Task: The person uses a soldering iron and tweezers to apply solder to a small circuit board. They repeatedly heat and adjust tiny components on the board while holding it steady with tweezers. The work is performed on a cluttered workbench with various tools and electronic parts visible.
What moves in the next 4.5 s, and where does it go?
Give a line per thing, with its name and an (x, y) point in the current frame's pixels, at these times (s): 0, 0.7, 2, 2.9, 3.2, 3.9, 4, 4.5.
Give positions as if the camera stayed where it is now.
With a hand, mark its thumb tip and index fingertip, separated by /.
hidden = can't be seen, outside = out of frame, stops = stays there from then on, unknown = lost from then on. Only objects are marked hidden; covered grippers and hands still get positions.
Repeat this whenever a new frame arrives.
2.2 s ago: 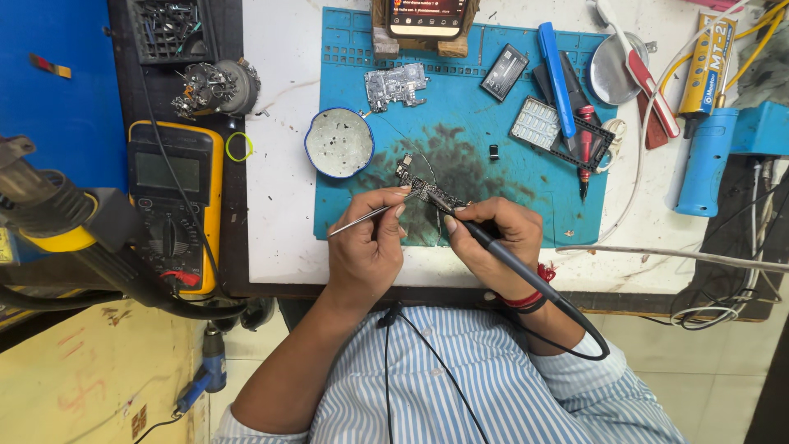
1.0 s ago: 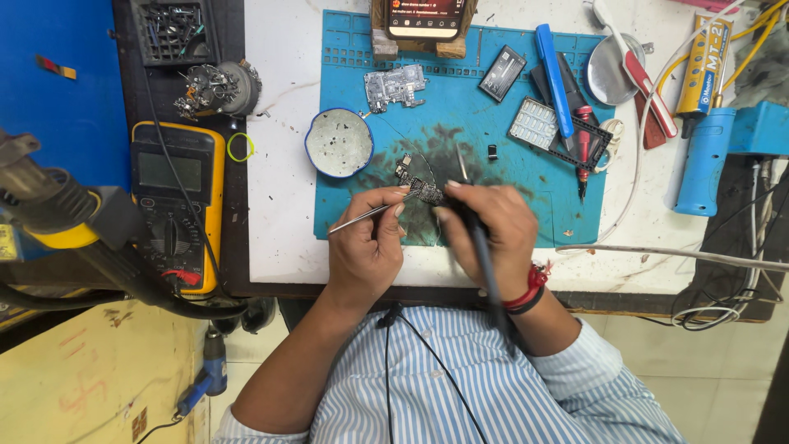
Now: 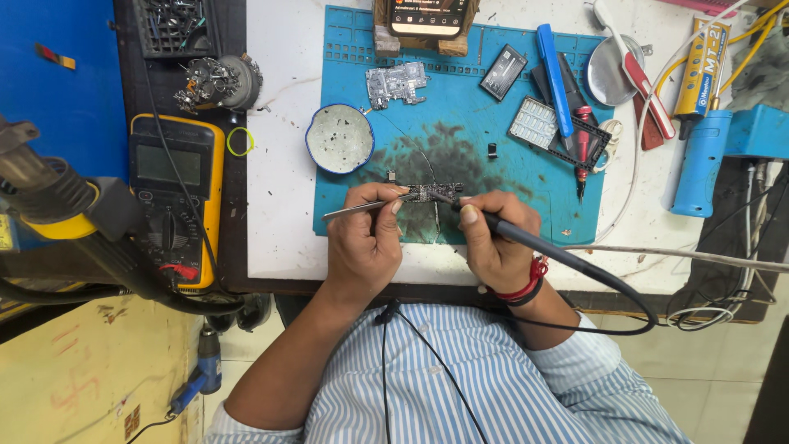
black soldering iron: (509, 231) (502, 233) (502, 233) (506, 232) (506, 224) (500, 225) (498, 225) (493, 223)
metal tweezers: (366, 206) (368, 208) (368, 208) (368, 208) (356, 203) (316, 207) (341, 204) (344, 200)
left hand: (394, 201)/(391, 194) (396, 203)/(393, 196) (396, 204)/(393, 197) (396, 203)/(392, 196) (388, 199)/(381, 189) (355, 199)/(349, 182) (352, 211)/(346, 189) (344, 343)/(365, 330)
right hand: (466, 206)/(468, 204) (458, 207)/(464, 211) (458, 208)/(464, 209) (464, 207)/(467, 205) (464, 200)/(466, 196) (463, 197)/(467, 181) (466, 196)/(467, 178) (464, 195)/(464, 175)

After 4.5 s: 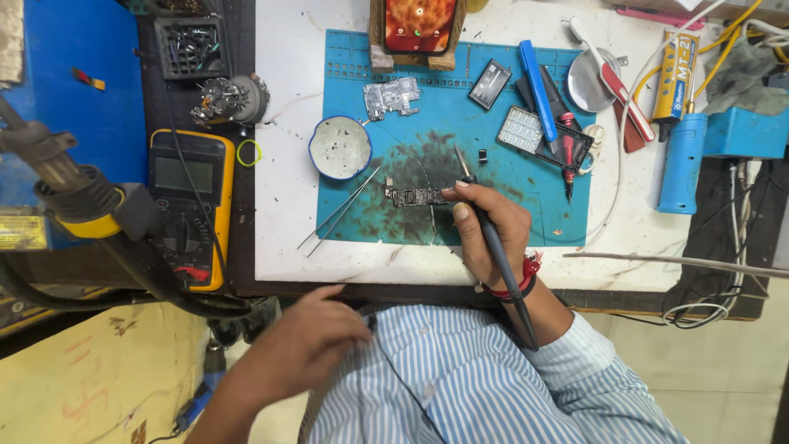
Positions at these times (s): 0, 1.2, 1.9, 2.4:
left hand: (348, 351)/(368, 338) (332, 419)/(319, 398) (415, 298)/(419, 236) (420, 90)/(399, 21)

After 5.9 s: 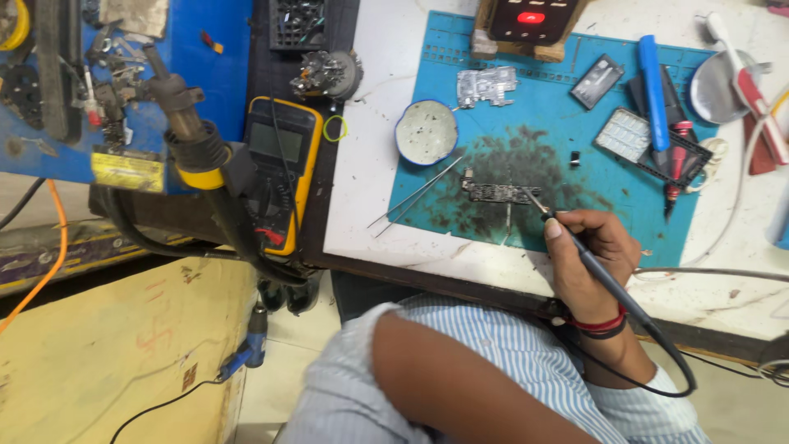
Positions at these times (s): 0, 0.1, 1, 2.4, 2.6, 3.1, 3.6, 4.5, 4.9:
black soldering iron: (589, 260) (585, 260) (528, 252) (569, 263) (567, 271) stops
metal tweezers: (417, 195) (417, 195) (361, 187) (437, 199) (443, 201) stops
small dark circuit board: (499, 192) (499, 192) (491, 187) (478, 204) stops
right hand: (553, 224)/(562, 216) (552, 226)/(561, 217) (507, 224)/(515, 200) (542, 230)/(552, 212) (527, 236)/(540, 236) stops

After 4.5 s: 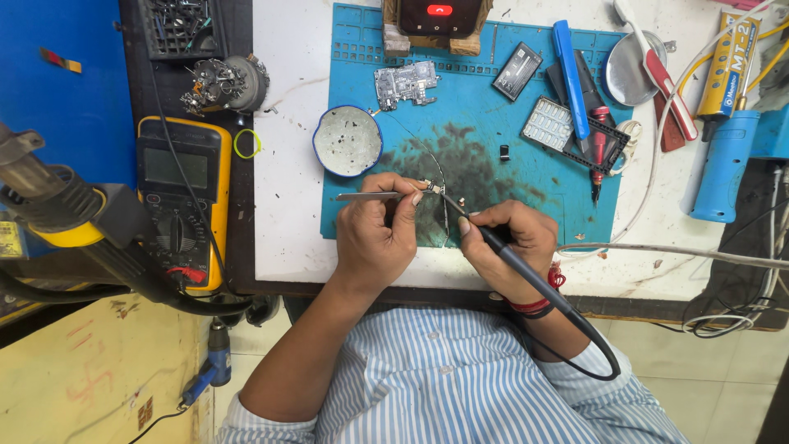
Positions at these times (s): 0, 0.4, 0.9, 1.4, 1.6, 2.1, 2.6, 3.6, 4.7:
black soldering iron: (508, 253) (508, 253) (496, 257) (493, 258) (494, 258) (494, 255) (494, 253) (470, 231) (507, 244)
metal tweezers: (382, 196) (382, 195) (359, 197) (366, 197) (366, 198) (368, 196) (367, 196) (378, 199) (381, 200)
small dark circuit board: (424, 194) (424, 194) (410, 205) (412, 206) (412, 205) (412, 205) (412, 204) (420, 197) (423, 200)
left hand: (415, 193)/(406, 187) (416, 192)/(406, 188) (396, 193)/(384, 186) (399, 197)/(388, 191) (400, 196)/(389, 190) (400, 196)/(389, 188) (400, 194)/(389, 188) (405, 192)/(394, 188) (410, 195)/(401, 193)
right hand: (465, 224)/(476, 222) (467, 222)/(478, 220) (454, 227)/(467, 225) (450, 230)/(464, 228) (451, 230)/(465, 226) (451, 227)/(463, 223) (452, 227)/(461, 221) (442, 204)/(454, 190) (465, 216)/(469, 220)

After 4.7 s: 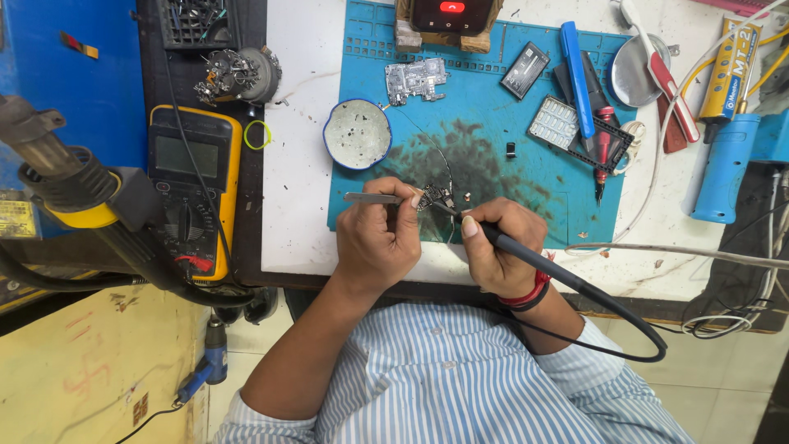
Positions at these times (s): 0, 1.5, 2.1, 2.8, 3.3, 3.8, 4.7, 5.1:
black soldering iron: (509, 244) (507, 244) (506, 243) (504, 241) (501, 242) (501, 241) (478, 223) (469, 225)
right hand: (468, 216)/(472, 220) (465, 215)/(471, 221) (463, 213)/(470, 217) (462, 212)/(469, 215) (459, 213)/(467, 214) (458, 212)/(464, 211) (448, 208)/(454, 184) (449, 207)/(450, 182)

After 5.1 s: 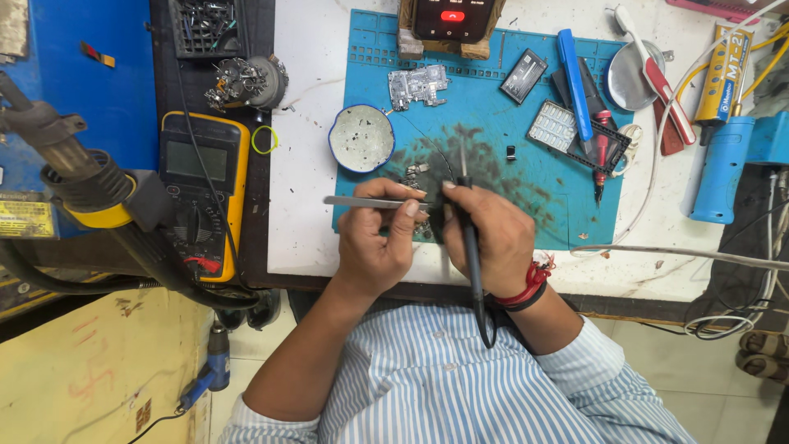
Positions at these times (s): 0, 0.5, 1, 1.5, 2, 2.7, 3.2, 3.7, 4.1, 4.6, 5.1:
black soldering iron: (470, 229) (463, 235) (494, 236) (508, 248) stops
metal tweezers: (375, 203) (343, 197) (365, 196) (378, 204) stops
small dark circuit board: (418, 200) (420, 201) (437, 201) stops
left hand: (413, 203)/(402, 191) (382, 191)/(365, 180) (402, 192)/(393, 185) (409, 198)/(398, 194) stops
right hand: (450, 211)/(451, 187) (435, 219)/(443, 190) (467, 214)/(488, 186) (470, 221)/(476, 215) stops

